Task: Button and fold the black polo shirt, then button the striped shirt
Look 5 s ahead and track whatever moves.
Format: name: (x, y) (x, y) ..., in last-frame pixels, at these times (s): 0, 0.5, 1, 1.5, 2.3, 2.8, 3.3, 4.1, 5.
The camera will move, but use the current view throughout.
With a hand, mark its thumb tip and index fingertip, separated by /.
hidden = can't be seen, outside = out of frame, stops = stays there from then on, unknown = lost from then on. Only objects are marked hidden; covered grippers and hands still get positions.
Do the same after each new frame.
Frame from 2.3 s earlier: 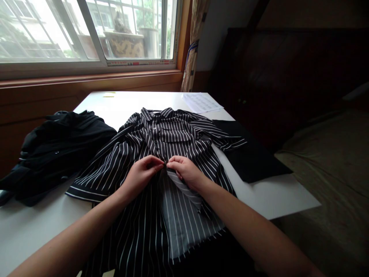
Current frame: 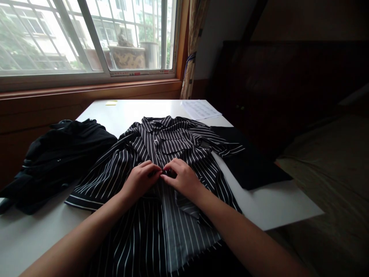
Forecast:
left hand: (160, 172)/(162, 173) (160, 173)/(162, 172) (162, 174)/(164, 173) (159, 174)/(162, 174) (160, 173)/(160, 174) (161, 172)/(158, 170) (160, 171)/(157, 168) (152, 186)/(153, 184) (148, 172)/(153, 166)
right hand: (164, 176)/(165, 172) (167, 173)/(165, 172) (166, 174)/(164, 173) (164, 175)/(163, 174) (164, 176)/(162, 176) (164, 175)/(163, 175) (166, 173)/(163, 172) (172, 182)/(170, 183) (170, 207)/(172, 208)

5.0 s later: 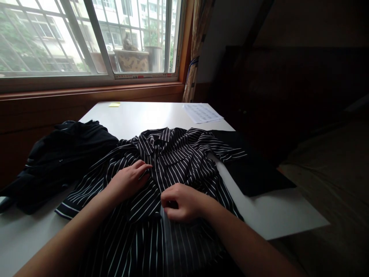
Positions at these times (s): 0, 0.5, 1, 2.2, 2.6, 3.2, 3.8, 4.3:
left hand: (148, 175)/(153, 169) (150, 179)/(150, 177) (159, 184)/(165, 181) (163, 185)/(163, 186) (163, 182)/(163, 183) (165, 185)/(164, 183) (159, 181)/(160, 185) (158, 182)/(163, 183)
right hand: (169, 212)/(171, 213) (165, 188)/(169, 185) (171, 188)/(171, 188) (168, 184)/(167, 184) (167, 182)/(166, 183) (166, 179)/(164, 179) (165, 178)/(164, 179) (167, 176)/(166, 178)

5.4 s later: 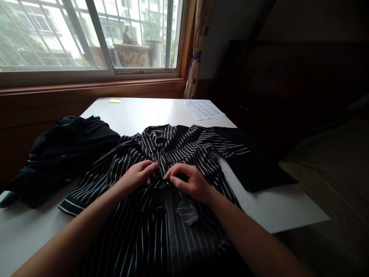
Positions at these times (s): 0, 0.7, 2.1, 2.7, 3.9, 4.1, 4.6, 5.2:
left hand: (159, 165)/(156, 173) (163, 168)/(162, 170) (165, 173)/(160, 176) (164, 172)/(163, 173) (148, 172)/(146, 175) (150, 179)/(153, 182) (166, 173)/(170, 163) (161, 170)/(160, 166)
right hand: (173, 179)/(171, 181) (175, 177)/(175, 180) (169, 171)/(167, 173) (168, 171)/(167, 171) (191, 159)/(191, 161) (193, 160)/(192, 162) (182, 180)/(183, 181) (186, 163)/(184, 159)

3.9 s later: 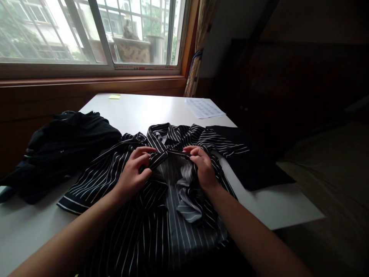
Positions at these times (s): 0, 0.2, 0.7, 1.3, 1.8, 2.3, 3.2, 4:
left hand: (149, 169)/(148, 172) (152, 176)/(154, 179) (167, 170)/(172, 161) (162, 167)/(162, 164) (163, 169)/(164, 165) (165, 170)/(163, 168) (164, 173)/(165, 171) (165, 174)/(167, 173)
right hand: (192, 157)/(192, 158) (195, 158)/(194, 160) (184, 177)/(185, 178) (188, 161)/(186, 157) (171, 168)/(168, 169) (173, 166)/(172, 168) (170, 172)/(168, 171) (172, 170)/(170, 173)

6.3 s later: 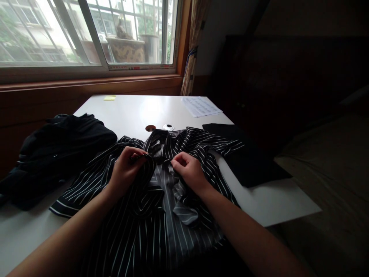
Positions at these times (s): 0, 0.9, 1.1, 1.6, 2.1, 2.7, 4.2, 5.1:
left hand: (146, 158)/(143, 155) (148, 158)/(147, 155) (148, 157)/(147, 155) (145, 157)/(149, 150) (149, 163)/(151, 157) (151, 159)/(154, 155) (156, 163)/(156, 157) (156, 162)/(154, 157)
right hand: (173, 162)/(174, 164) (183, 164)/(177, 161) (176, 164)/(164, 163) (172, 164)/(170, 164) (178, 157)/(176, 157) (166, 179)/(164, 178) (167, 163)/(165, 159) (162, 163)/(158, 160)

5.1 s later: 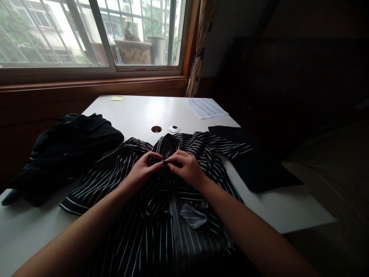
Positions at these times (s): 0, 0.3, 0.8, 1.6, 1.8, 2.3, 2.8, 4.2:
left hand: (163, 163)/(161, 158) (163, 162)/(160, 158) (165, 166)/(165, 161) (165, 166)/(165, 164) (165, 166)/(165, 164) (164, 165)/(163, 164) (163, 165)/(162, 163) (164, 169)/(166, 168)

